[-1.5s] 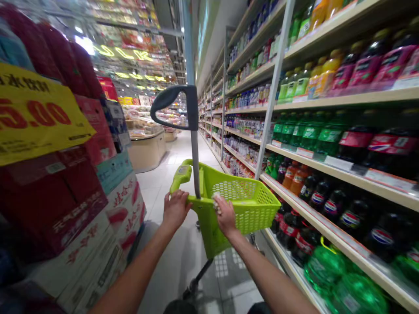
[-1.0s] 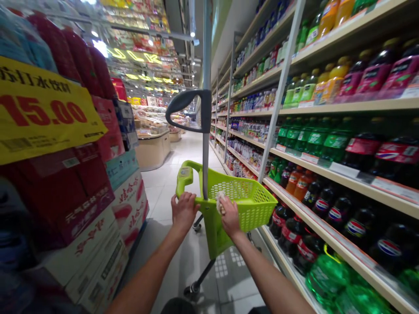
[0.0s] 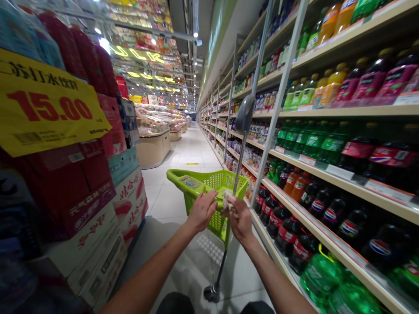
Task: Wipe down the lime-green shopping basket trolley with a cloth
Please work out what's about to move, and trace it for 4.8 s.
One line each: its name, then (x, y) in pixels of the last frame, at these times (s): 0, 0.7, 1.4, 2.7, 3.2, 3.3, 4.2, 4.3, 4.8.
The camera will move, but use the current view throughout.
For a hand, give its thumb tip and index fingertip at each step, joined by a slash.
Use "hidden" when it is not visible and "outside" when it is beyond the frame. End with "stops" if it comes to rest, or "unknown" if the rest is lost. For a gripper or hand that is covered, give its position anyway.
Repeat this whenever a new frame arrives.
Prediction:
small white cloth: (228, 201) (237, 194) (216, 191) (230, 191) (220, 189) (204, 183) (205, 182) (219, 186) (222, 190)
left hand: (214, 201)/(217, 192) (207, 197)/(211, 190) (211, 195)/(215, 185) (224, 198)/(229, 189) (215, 196)/(220, 186) (206, 192)/(210, 182) (205, 189)/(208, 180) (215, 193)/(220, 184) (216, 197)/(222, 187)
right hand: (232, 210)/(228, 201) (241, 200)/(237, 189) (232, 192)/(231, 183) (233, 199)/(237, 184) stops

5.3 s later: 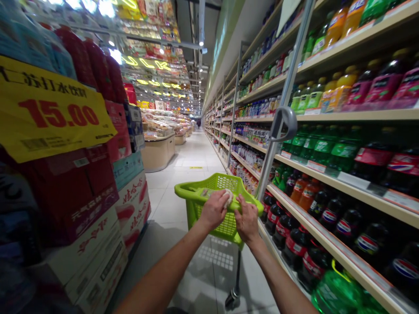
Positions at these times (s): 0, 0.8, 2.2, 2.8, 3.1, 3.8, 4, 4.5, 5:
lime-green shopping basket trolley: (218, 203) (218, 204) (226, 215) (219, 212) (218, 213) (230, 216) (230, 216) (234, 221) (234, 222)
small white cloth: (227, 197) (226, 197) (216, 209) (228, 221) (237, 224) (238, 217) (252, 220) (244, 221) (209, 217)
left hand: (221, 206)/(228, 195) (221, 205)/(228, 194) (214, 217)/(218, 209) (222, 231)/(229, 219) (230, 233)/(239, 222) (233, 226)/(242, 215) (246, 229)/(254, 220) (231, 232)/(242, 221) (203, 227)/(212, 218)
right hand: (237, 210)/(240, 194) (238, 209)/(241, 194) (238, 209)/(235, 201) (253, 214)/(247, 206) (251, 220)/(245, 214) (271, 227)/(264, 224) (272, 231)/(266, 226) (263, 234)/(260, 226) (262, 239)/(258, 225)

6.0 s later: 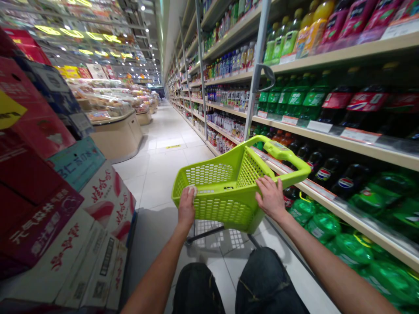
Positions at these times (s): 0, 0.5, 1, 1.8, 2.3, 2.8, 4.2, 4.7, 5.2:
small white cloth: (192, 190) (207, 189) (210, 188) (211, 190) (200, 190) (192, 191) (231, 186) (242, 184) (258, 178)
left hand: (189, 201)/(195, 189) (197, 201)/(205, 189) (203, 200)/(210, 189) (203, 203)/(211, 191) (195, 203)/(202, 190) (194, 201)/(199, 189) (200, 214)/(196, 193) (211, 215)/(205, 193) (209, 214)/(205, 192)
right hand: (258, 191)/(256, 181) (261, 191)/(257, 180) (262, 193)/(257, 180) (259, 193)/(254, 180) (259, 193)/(253, 181) (258, 193)/(255, 181) (243, 190)/(232, 186) (244, 196)/(238, 188) (258, 189)/(251, 184)

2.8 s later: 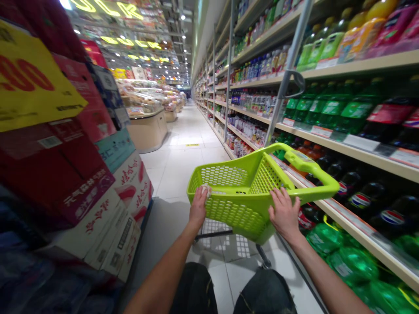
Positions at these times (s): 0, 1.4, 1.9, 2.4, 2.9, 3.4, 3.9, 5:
small white cloth: (205, 190) (244, 192) (257, 193) (276, 189) (280, 209) (266, 224) (251, 208) (203, 216)
left hand: (206, 200)/(212, 189) (209, 214)/(208, 192) (220, 217)/(217, 194) (218, 215)/(218, 193) (216, 212)/(218, 192) (216, 210)/(218, 192) (216, 212)/(219, 193) (194, 212)/(200, 195)
right hand: (274, 205)/(271, 192) (257, 199)/(245, 193) (257, 205)/(252, 196) (274, 201)/(267, 194) (285, 228)/(272, 218) (275, 230)/(262, 222) (256, 219)/(245, 213) (208, 217)/(201, 218)

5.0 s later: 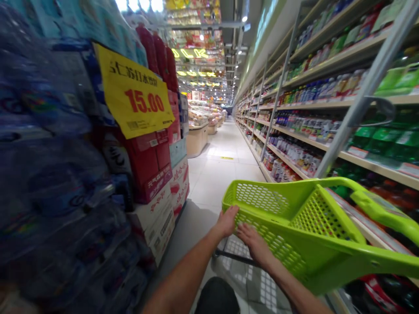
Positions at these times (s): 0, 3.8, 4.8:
small white cloth: (240, 229) (271, 222) outside
right hand: (245, 233)/(237, 231) (277, 225)/(274, 220) outside/(404, 261)

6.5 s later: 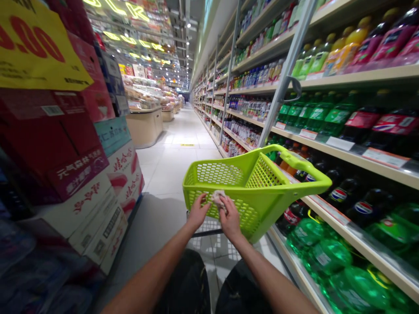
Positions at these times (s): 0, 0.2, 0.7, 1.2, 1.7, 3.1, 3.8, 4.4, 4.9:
small white cloth: (219, 198) (205, 206) (187, 200) (193, 188) (205, 204) (238, 197) (256, 206) (299, 192) (296, 196)
left hand: (209, 204)/(211, 195) (209, 205)/(211, 203) (185, 203)/(189, 202) (187, 210)/(187, 206) (206, 207)/(208, 206) (217, 207)/(222, 189) (233, 207)/(240, 190) (242, 207)/(248, 190) (242, 209)/(248, 191)
right hand: (222, 211)/(218, 200) (204, 218)/(206, 201) (190, 205)/(183, 197) (198, 206)/(191, 200) (209, 209)/(204, 195) (237, 211)/(230, 202) (261, 212)/(251, 203) (301, 205)/(296, 191) (302, 204)/(293, 190)

